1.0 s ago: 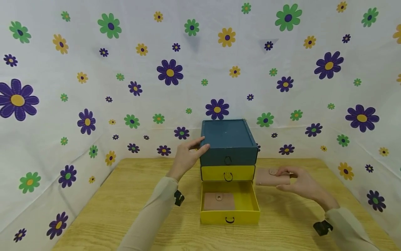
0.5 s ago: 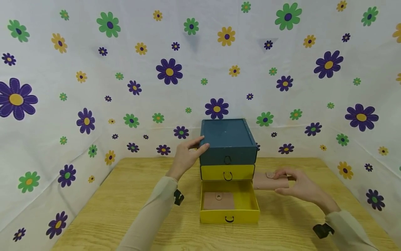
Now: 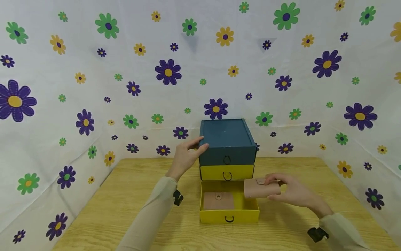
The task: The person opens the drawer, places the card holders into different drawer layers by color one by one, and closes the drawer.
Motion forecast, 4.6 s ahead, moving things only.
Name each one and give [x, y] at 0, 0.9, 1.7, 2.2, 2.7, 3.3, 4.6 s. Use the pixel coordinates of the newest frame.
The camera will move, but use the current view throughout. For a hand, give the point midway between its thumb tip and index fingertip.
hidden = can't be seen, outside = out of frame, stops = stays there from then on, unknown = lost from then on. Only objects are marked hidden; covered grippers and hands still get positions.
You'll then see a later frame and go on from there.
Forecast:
pink card holder: [261, 188] [232, 193] stops
right hand: [255, 186] [227, 191] [224, 191] [232, 188] [231, 188] [226, 197] [223, 222]

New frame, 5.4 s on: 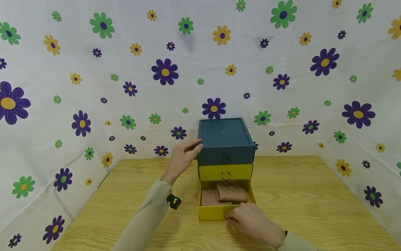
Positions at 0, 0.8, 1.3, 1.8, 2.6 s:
yellow drawer with black ring pull: [227, 205] [226, 196] [225, 191] stops
right hand: [221, 216] [219, 201] [218, 194] [217, 189] [216, 192]

